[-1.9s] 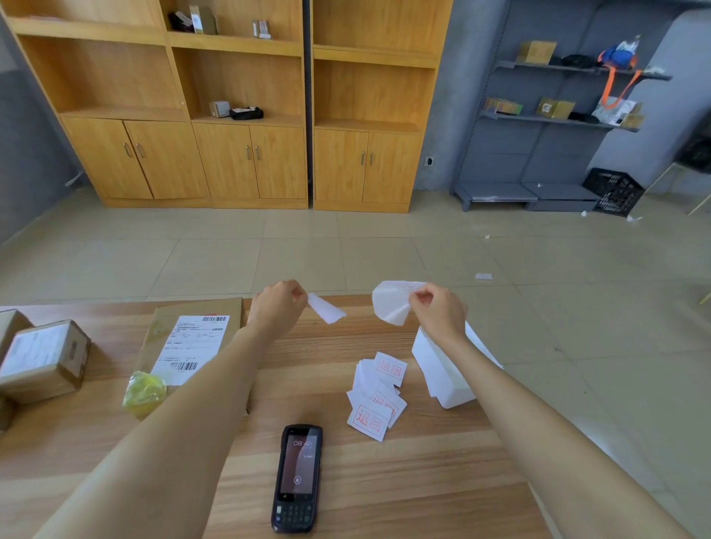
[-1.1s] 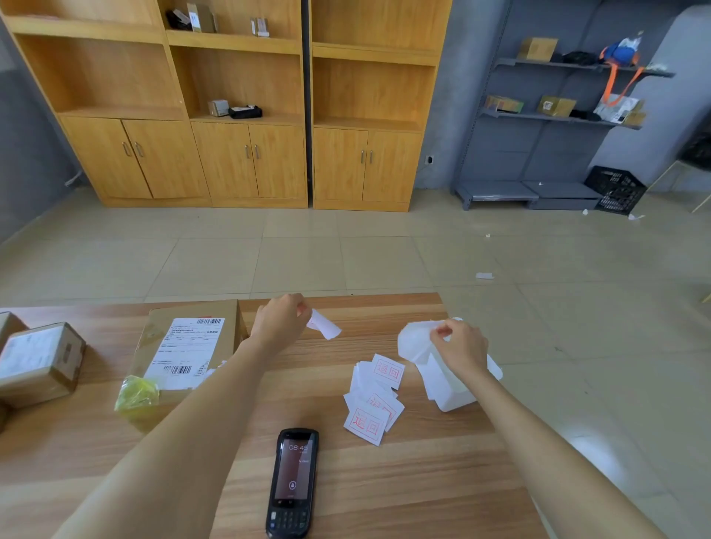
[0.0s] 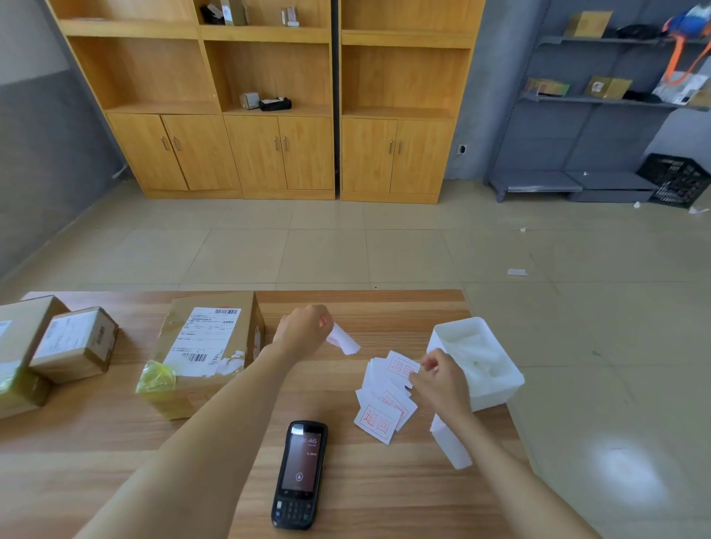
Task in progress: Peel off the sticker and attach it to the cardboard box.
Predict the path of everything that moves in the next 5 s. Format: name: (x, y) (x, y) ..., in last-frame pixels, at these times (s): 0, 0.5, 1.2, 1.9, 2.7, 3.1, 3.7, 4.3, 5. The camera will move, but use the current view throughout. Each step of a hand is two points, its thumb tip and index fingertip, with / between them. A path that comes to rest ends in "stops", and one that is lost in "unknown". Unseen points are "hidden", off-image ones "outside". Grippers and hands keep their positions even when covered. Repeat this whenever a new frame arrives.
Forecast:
white sticker with red print: (342, 339) (344, 343) (339, 332) (222, 351) (231, 358) (234, 360) (225, 359) (229, 358) (231, 358)
left hand: (322, 318)/(325, 323) (326, 331)/(332, 334) (325, 344)/(322, 329) (194, 347)/(194, 343) (206, 362)/(210, 349) (209, 360)/(211, 349) (218, 352)/(231, 338) (214, 369)/(218, 339) (209, 368)/(207, 339)
right hand: (412, 375)/(421, 369) (336, 344)/(352, 338) (356, 337)/(354, 334) (244, 348)/(242, 343) (251, 353)/(252, 347) (252, 351)/(257, 348) (227, 351)/(227, 335) (223, 369)/(237, 342) (237, 365)/(255, 352)

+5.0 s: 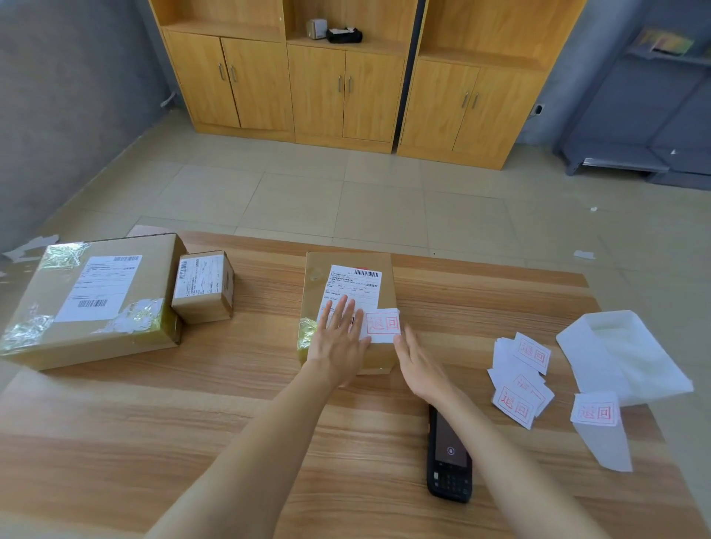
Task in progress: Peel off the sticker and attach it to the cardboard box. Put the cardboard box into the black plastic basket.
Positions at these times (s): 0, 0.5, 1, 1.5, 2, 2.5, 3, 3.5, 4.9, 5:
white sticker with red print: (382, 325) (379, 323) (371, 311) (226, 378) outside outside outside outside outside outside
medium cardboard box with yellow tape: (349, 309) (348, 310) (334, 302) (169, 390) outside outside outside outside outside outside
left hand: (367, 333)/(357, 301) (314, 303)/(308, 309) (318, 328)/(289, 308) (162, 456)/(101, 449) outside outside outside outside outside outside
right hand: (396, 334)/(401, 321) (368, 331)/(395, 299) (360, 327)/(379, 281) (220, 406)/(226, 331) outside outside outside outside outside outside

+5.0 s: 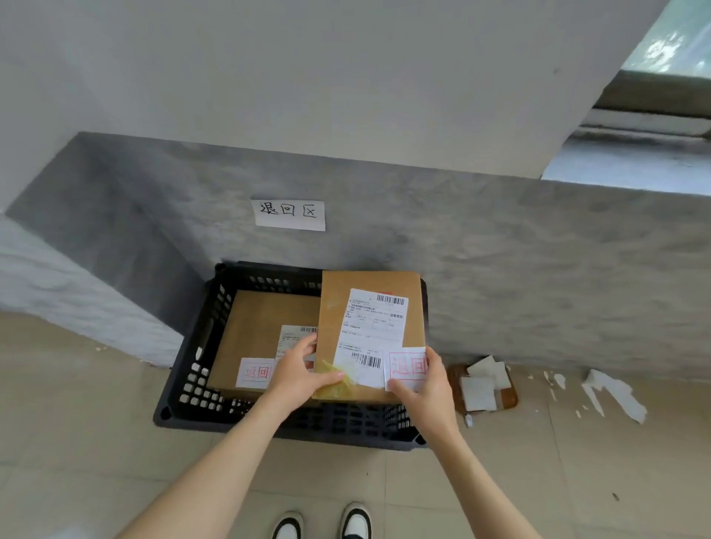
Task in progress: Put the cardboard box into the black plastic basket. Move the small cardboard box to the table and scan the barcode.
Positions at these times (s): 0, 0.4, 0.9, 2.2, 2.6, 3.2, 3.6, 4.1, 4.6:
white sticker with red print: (408, 367) (390, 368) (389, 369) (386, 377) (386, 377) hidden hidden hidden hidden
medium cardboard box with yellow tape: (371, 335) (365, 339) (366, 347) (367, 367) (367, 367) (367, 367) (367, 367) hidden hidden
left hand: (347, 375)/(318, 330) (344, 370)/(324, 336) (346, 373)/(330, 347) (365, 321)/(354, 286) (371, 300)/(358, 246) outside unknown
right hand: (392, 381)/(418, 348) (380, 381)/(401, 354) (382, 384)/(393, 361) (380, 331)/(409, 299) (396, 305)/(448, 258) outside unknown

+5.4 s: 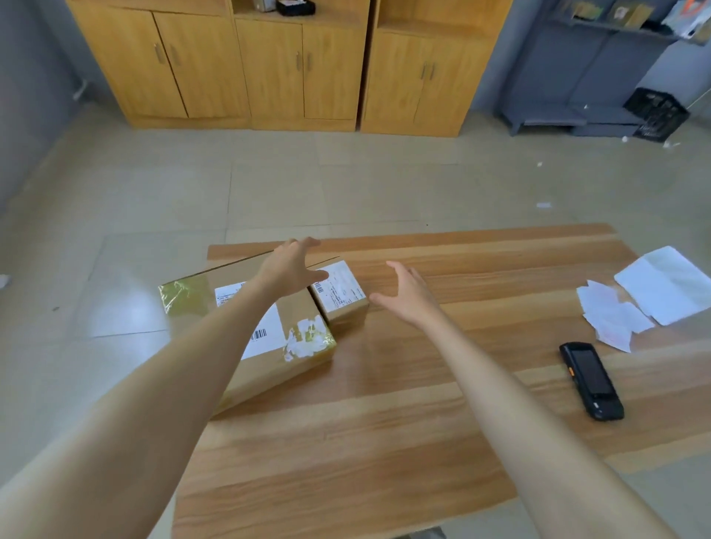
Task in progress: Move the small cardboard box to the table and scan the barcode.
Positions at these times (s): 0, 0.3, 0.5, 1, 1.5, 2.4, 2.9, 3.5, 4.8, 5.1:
small cardboard box: (339, 290) (339, 290) (339, 290) (346, 292) (336, 290) (488, 317) (492, 329) (489, 329) (487, 317) (486, 317)
black handheld barcode scanner: (591, 380) (591, 380) (591, 380) (591, 380) (591, 380) (591, 380) (591, 380) (582, 379) (540, 367) (546, 372)
left hand: (326, 275)/(316, 240) (335, 278)/(314, 249) (352, 298)/(323, 270) (378, 296)/(333, 275) (368, 304)/(336, 293) (487, 345)/(477, 298) (483, 359)/(482, 310) (477, 354)/(479, 309) (470, 329)/(470, 303) (469, 330)/(467, 302)
right hand: (370, 295)/(389, 261) (377, 286)/(380, 251) (401, 288)/(398, 254) (439, 314)/(438, 284) (448, 314)/(450, 290) (548, 355)/(552, 327) (565, 381)/(570, 358) (581, 400)/(611, 374) (560, 394)/(541, 368) (564, 399)/(549, 372)

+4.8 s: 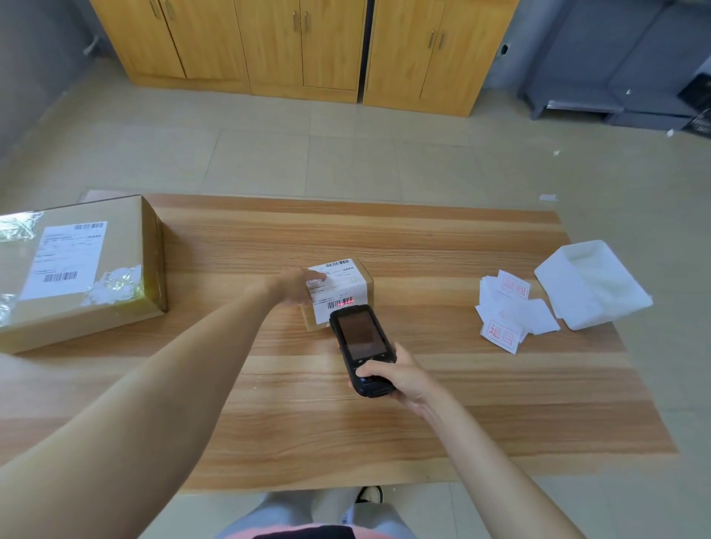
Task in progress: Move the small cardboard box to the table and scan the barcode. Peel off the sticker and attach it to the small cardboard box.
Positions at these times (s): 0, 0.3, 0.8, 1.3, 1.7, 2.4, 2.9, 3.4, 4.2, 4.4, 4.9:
black handheld barcode scanner: (363, 349) (366, 356) (366, 354) (416, 342) (427, 359) (430, 364) (442, 377) stops
left hand: (306, 301)/(323, 274) (307, 301)/(322, 273) (306, 300)/(322, 273) (313, 314)/(327, 279) (317, 326)/(329, 287) (315, 332)/(327, 291) (331, 314)/(330, 288) (391, 297)/(392, 269) (500, 302)/(485, 278) (502, 306)/(490, 281) (497, 305)/(486, 279)
right hand: (352, 378)/(363, 351) (358, 385)/(365, 355) (360, 384)/(368, 353) (398, 359)/(423, 340) (409, 380)/(435, 358) (417, 398)/(439, 366) (438, 363)/(465, 349) (490, 353)/(510, 340) (532, 334)/(540, 303) (528, 330)/(535, 303) (517, 331)/(523, 306)

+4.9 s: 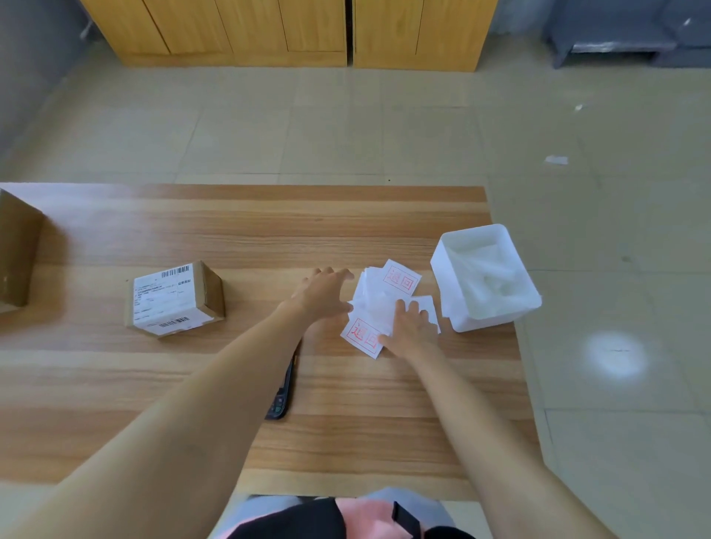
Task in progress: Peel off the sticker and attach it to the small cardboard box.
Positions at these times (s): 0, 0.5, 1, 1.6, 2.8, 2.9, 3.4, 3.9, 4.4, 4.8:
white sticker with backing sheet: (424, 310) (423, 308) (414, 279) (374, 266) (374, 273) (373, 274) (370, 272) stops
left hand: (349, 304)/(349, 272) (352, 305)/(353, 274) (369, 294)/(371, 268) (361, 283)/(350, 275) (337, 284)/(338, 288) (335, 283)/(336, 286) (344, 284)/(340, 288) (327, 284)/(334, 287) (321, 274)/(325, 275) (312, 268)/(320, 271)
right hand: (381, 333)/(399, 303) (400, 321)/(402, 311) (414, 290)/(410, 297) (367, 277)/(370, 273) (346, 295)/(355, 289) (351, 295)/(358, 290) (341, 291)/(348, 288) (352, 291)/(357, 289) (355, 294)/(364, 291) (365, 289)/(371, 287)

